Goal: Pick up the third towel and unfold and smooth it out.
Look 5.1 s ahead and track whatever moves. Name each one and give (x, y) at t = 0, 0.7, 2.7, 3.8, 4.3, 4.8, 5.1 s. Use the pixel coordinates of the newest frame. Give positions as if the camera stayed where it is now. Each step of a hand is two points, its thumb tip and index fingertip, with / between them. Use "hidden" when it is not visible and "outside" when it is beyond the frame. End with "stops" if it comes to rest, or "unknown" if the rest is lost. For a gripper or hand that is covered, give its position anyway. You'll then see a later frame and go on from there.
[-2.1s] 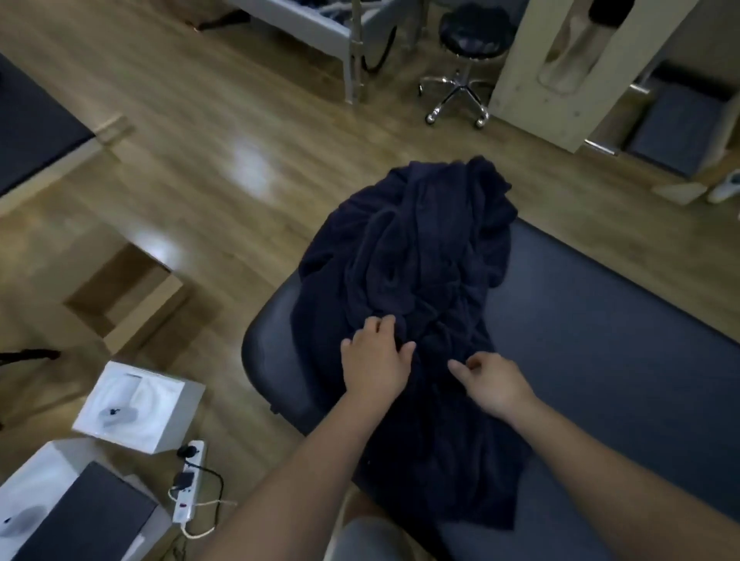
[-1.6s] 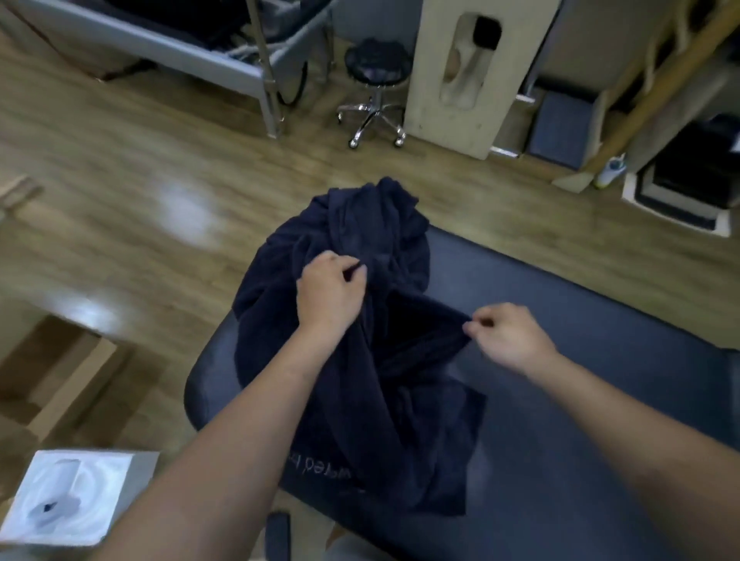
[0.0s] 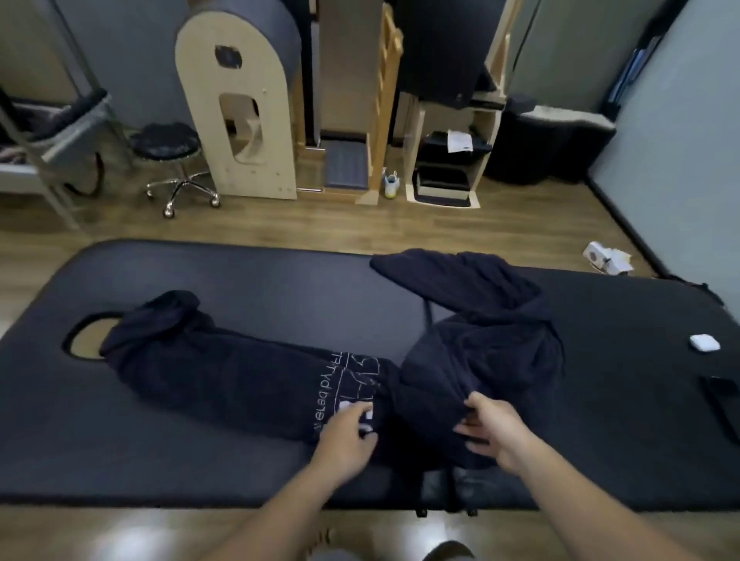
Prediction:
navy towel with white logo: (387, 387) (478, 415) (447, 318) (470, 289) (484, 295) (498, 301) (464, 299)
left hand: (370, 434)/(369, 408) (475, 429)/(462, 418) (290, 359)/(308, 377) (453, 302)/(420, 305) unknown
right hand: (465, 405)/(459, 411) (518, 456)/(519, 461) (526, 410)/(513, 397) (538, 305)/(529, 304) unknown

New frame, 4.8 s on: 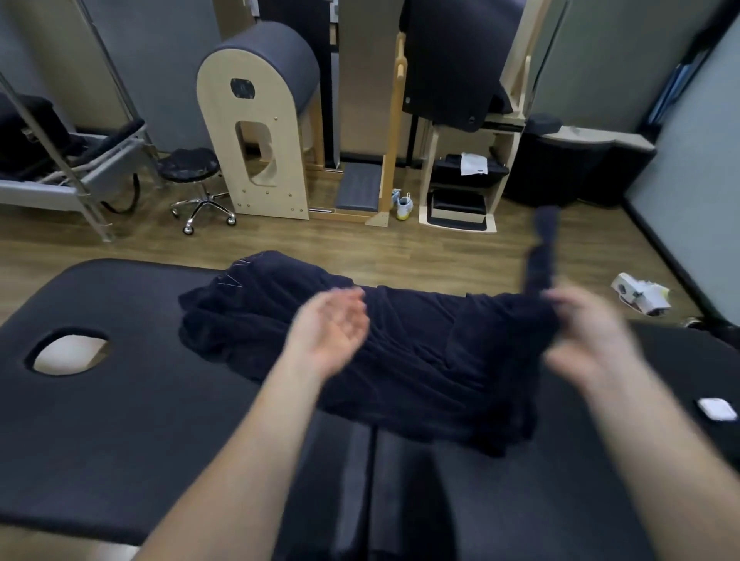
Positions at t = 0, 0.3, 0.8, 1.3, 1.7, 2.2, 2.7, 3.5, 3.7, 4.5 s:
navy towel with white logo: (393, 353) (370, 345) (354, 355) (342, 345) (328, 348) (353, 373) (353, 374) (374, 372) (368, 387) (365, 384)
left hand: (346, 294)/(361, 292) (388, 377)/(392, 378) (315, 381)/(311, 382) (357, 362)/(354, 346) (311, 358)/(318, 359) (288, 375)/(277, 373) (379, 426)/(384, 433) (389, 427)/(387, 386) (374, 428)/(362, 425) (340, 393)/(328, 369)
right hand: (501, 296)/(508, 277) (375, 421)/(373, 413) (432, 386)/(418, 375) (404, 365)/(394, 371) (294, 404)/(319, 411) (370, 544)/(404, 532) (343, 386)/(355, 401) (406, 391)/(401, 381) (399, 399)/(395, 398) (389, 375)/(384, 373)

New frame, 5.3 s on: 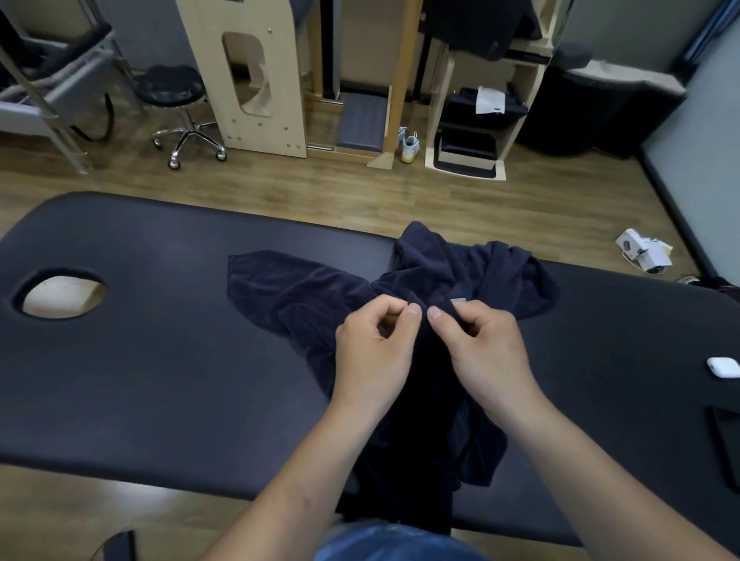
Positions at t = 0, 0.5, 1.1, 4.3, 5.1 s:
navy towel with white logo: (416, 341) (446, 345) (503, 370) (367, 276) (422, 181)
left hand: (415, 306)/(420, 327) (451, 303)/(456, 281) (552, 278)/(586, 257) unknown
right hand: (432, 308)/(451, 342) (466, 300)/(453, 283) (584, 255)/(583, 243) outside outside

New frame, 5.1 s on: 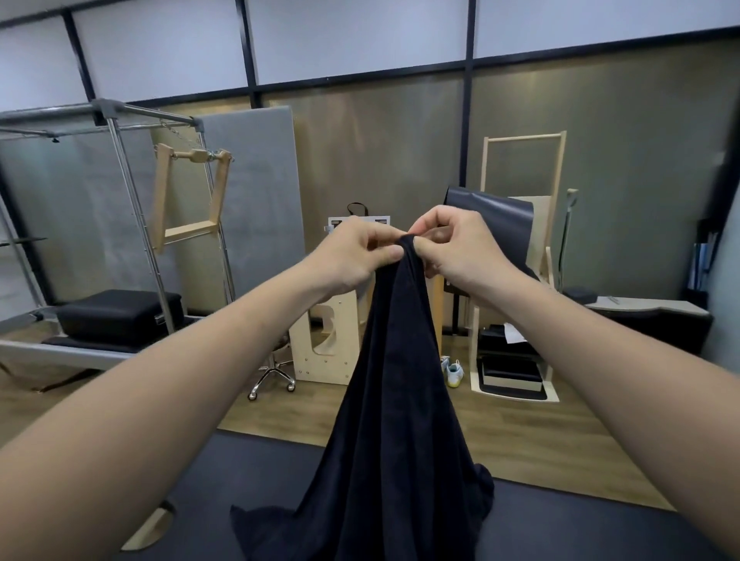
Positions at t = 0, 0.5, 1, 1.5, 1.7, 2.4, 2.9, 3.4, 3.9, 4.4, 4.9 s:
navy towel with white logo: (395, 434) (371, 376) (341, 380) (370, 403) (389, 404) (355, 406) (356, 404) (392, 386) (407, 389) (399, 385) (405, 388)
left hand: (396, 250)/(413, 246) (341, 135)/(357, 140) (226, 169)/(238, 173) (356, 196)/(370, 195) (366, 202)/(377, 205) (301, 183)/(313, 177) (251, 223)/(259, 220) (341, 180)/(352, 176) (305, 216)/(310, 213) (304, 207)/(312, 204) (318, 203)/(326, 198)
right hand: (411, 243)/(411, 241) (415, 389)/(411, 386) (509, 356)/(486, 348) (394, 309)/(389, 301) (375, 283)/(370, 266) (359, 457)/(364, 443) (489, 404)/(473, 396) (549, 463)/(554, 441) (581, 388)/(581, 383) (575, 378)/(561, 370) (547, 371)/(550, 384)

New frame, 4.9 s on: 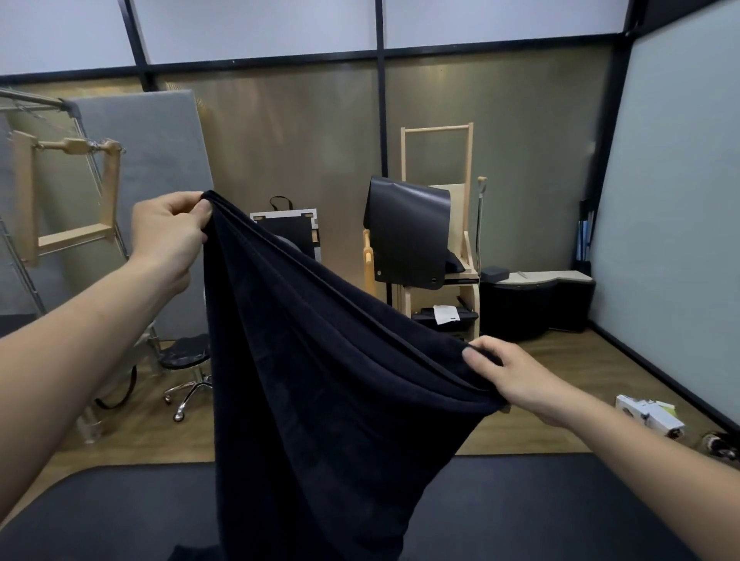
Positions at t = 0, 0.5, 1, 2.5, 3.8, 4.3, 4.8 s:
navy towel with white logo: (324, 393) (315, 402) (309, 400) (340, 101) (365, 39) (354, 3) (368, 169)
left hand: (207, 198)/(217, 192) (203, 202)/(214, 197) (196, 193)/(206, 187) outside outside outside outside
right hand: (460, 354)/(464, 366) (471, 421)/(459, 426) (474, 425)/(474, 442) outside outside outside outside

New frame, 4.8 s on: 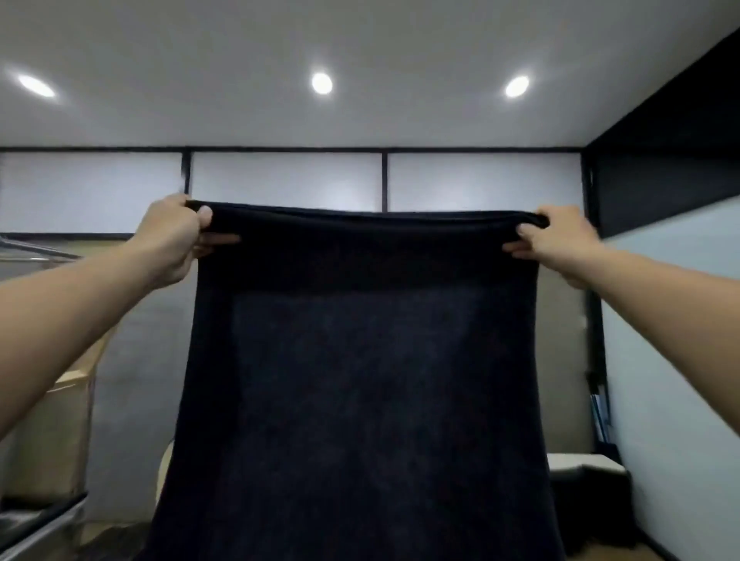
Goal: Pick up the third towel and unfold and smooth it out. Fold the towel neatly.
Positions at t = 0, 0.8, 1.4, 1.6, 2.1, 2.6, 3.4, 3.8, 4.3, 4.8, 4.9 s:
navy towel with white logo: (364, 387) outside hidden hidden hidden hidden hidden outside hidden outside outside
left hand: (203, 222)/(213, 214) outside unknown
right hand: (521, 231)/(517, 233) outside unknown

